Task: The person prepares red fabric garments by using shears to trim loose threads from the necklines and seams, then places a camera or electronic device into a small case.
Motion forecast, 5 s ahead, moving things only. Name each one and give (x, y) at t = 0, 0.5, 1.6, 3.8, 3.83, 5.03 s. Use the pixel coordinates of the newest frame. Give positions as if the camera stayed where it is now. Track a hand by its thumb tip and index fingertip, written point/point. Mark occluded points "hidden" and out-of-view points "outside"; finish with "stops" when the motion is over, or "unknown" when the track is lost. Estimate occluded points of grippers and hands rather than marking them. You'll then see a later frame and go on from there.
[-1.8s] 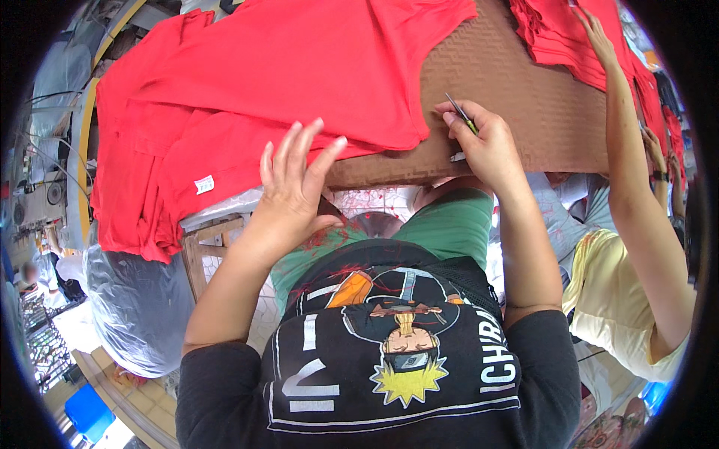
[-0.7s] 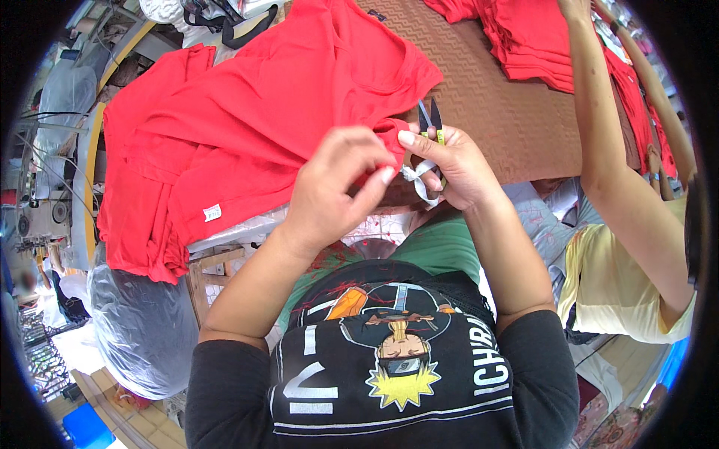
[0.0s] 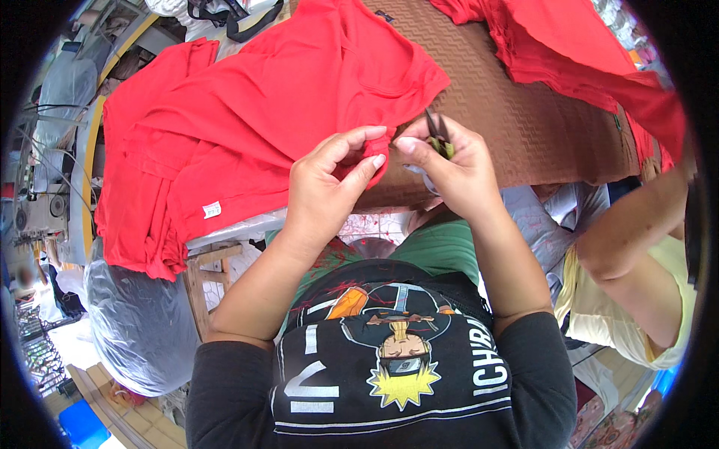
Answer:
red sleeveless shirt with logo: (315, 95) (314, 91) (317, 92) (321, 117) (323, 115) (316, 129)
yellow-handled thread snips: (439, 138) (407, 149) (409, 156) (428, 144) (427, 140) (420, 163)
left hand: (379, 160)/(376, 129) (375, 154)/(373, 123) (379, 167)/(380, 135) (351, 138)/(347, 121) (351, 134)/(346, 119) (367, 171)/(373, 168)
right hand: (401, 143)/(401, 146) (394, 161)/(403, 132) (402, 168)/(407, 146) (411, 143)/(410, 124) (413, 142)/(412, 123) (405, 168)/(410, 147)

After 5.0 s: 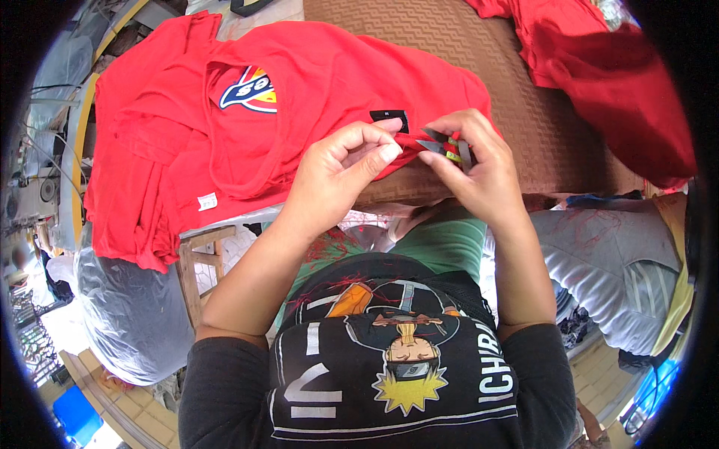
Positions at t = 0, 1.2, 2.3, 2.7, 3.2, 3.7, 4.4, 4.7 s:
red sleeveless shirt with logo: (337, 99) (340, 80) (343, 119) (344, 91) (339, 87) (333, 78) (324, 104) (319, 105)
yellow-handled thread snips: (446, 147) (452, 133) (434, 130) (433, 138) (447, 116) (445, 123) (451, 124) (485, 104)
left hand: (392, 150)/(396, 148) (411, 122)/(407, 118) (332, 76)/(360, 99) (395, 138)/(393, 125) (399, 122)/(397, 115) (387, 104)/(387, 103) (229, 234)/(309, 196) (272, 170)/(261, 146)
right hand: (429, 151)/(436, 129) (439, 142)/(447, 125) (415, 138)/(419, 122) (414, 139)/(419, 131) (420, 117)/(418, 118) (427, 123)/(436, 106) (436, 134)/(444, 108) (460, 105)/(469, 90)

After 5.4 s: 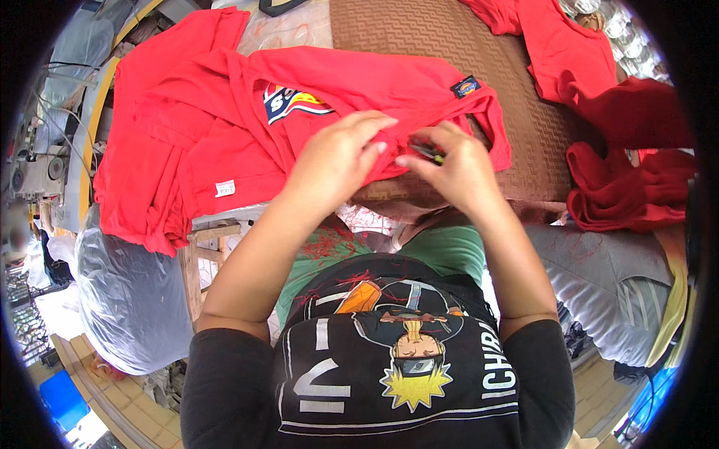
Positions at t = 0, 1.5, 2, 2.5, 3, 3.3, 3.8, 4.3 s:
yellow-handled thread snips: (427, 152) (426, 160) (420, 151) (423, 146) (429, 147) (420, 153) (412, 153) (416, 157)
left hand: (376, 143)/(385, 118) (392, 138)/(389, 137) (391, 133)/(387, 133) (395, 149)/(394, 136) (399, 133)/(385, 142) (398, 130)/(385, 139) (396, 131)/(386, 138) (396, 123)/(386, 133)
right hand: (408, 157)/(421, 138) (420, 169)/(423, 151) (416, 162)/(419, 144) (402, 146)/(408, 140) (425, 155)/(429, 139) (418, 161)/(421, 149) (408, 162)/(411, 146) (409, 166)/(413, 151)

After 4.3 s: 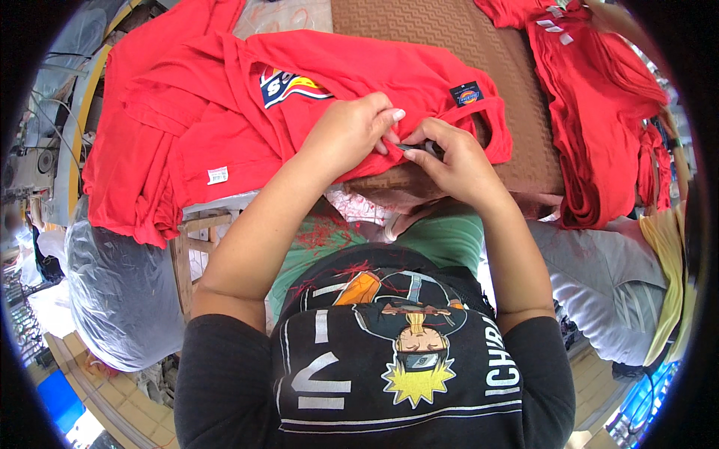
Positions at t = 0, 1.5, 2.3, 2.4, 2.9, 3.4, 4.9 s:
red sleeveless shirt with logo: (362, 83) (360, 89) (358, 77) (359, 80) (362, 77) (365, 82) (345, 92)
yellow-handled thread snips: (418, 148) (431, 104) (410, 131) (410, 131) (425, 139) (427, 141) (453, 120)
left hand: (399, 112)/(388, 122) (354, 129)/(357, 107) (384, 122)/(374, 127) (384, 162)/(367, 168) (374, 138)/(383, 120) (389, 132)/(389, 128) (258, 55)/(260, 43)
right hand: (411, 157)/(415, 142) (403, 106)/(404, 111) (406, 142)/(412, 125) (408, 140)/(414, 123) (402, 147)/(408, 140) (406, 152)/(410, 140) (420, 131)/(435, 115)

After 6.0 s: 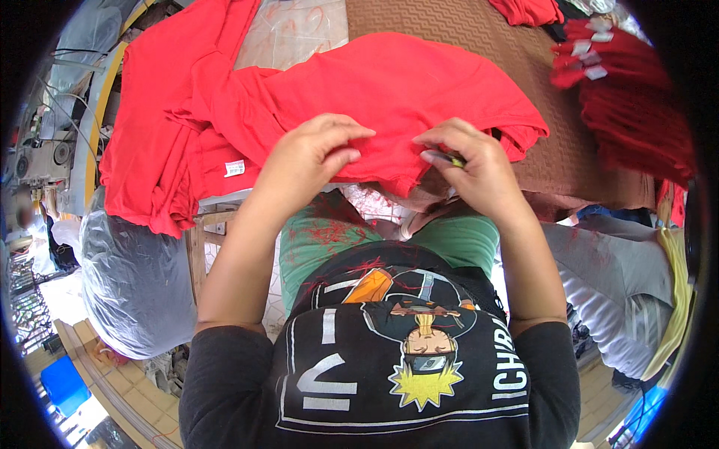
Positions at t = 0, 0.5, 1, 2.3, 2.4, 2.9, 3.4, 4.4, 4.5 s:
red sleeveless shirt with logo: (376, 101) (375, 106) (372, 102) (369, 99) (377, 103) (393, 100) stops
yellow-handled thread snips: (447, 158) (446, 153) (403, 159) (397, 156) (441, 143) (427, 173) (432, 171) (476, 122) (476, 120)
left hand: (352, 152)/(362, 131) (344, 139)/(349, 136) (341, 118)/(348, 121) (363, 156)/(367, 150) (353, 211)/(363, 193) (396, 173)/(393, 155) (393, 158)/(388, 157) (415, 173)/(414, 162) (415, 172)/(413, 161)
right hand: (434, 154)/(429, 139) (431, 160)/(429, 143) (381, 176)/(384, 154) (390, 164)/(398, 150) (419, 155)/(426, 141) (406, 180)/(406, 173) (410, 177)/(409, 176) (452, 121)/(437, 129) (451, 118)/(436, 126)

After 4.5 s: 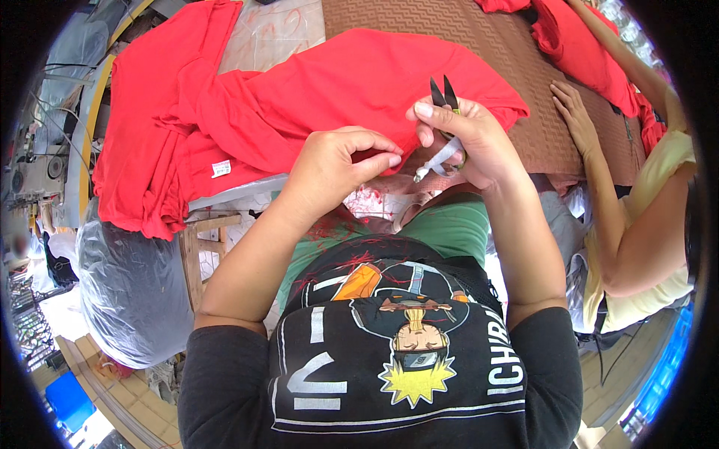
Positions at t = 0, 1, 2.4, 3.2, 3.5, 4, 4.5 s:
yellow-handled thread snips: (446, 104) (415, 156) (408, 152) (431, 80) (422, 134) (420, 134) (407, 141)
left hand: (391, 162)/(389, 152) (383, 148)/(382, 149) (376, 183)/(375, 172) (371, 166)/(372, 152) (369, 145)/(372, 132) (365, 141)/(364, 131) (365, 147)/(366, 136)
right hand: (420, 105)/(408, 115) (404, 171)/(406, 151) (402, 162)/(408, 144) (411, 82)/(414, 76) (404, 143)/(400, 130) (401, 149)/(399, 131) (402, 155)/(405, 136)

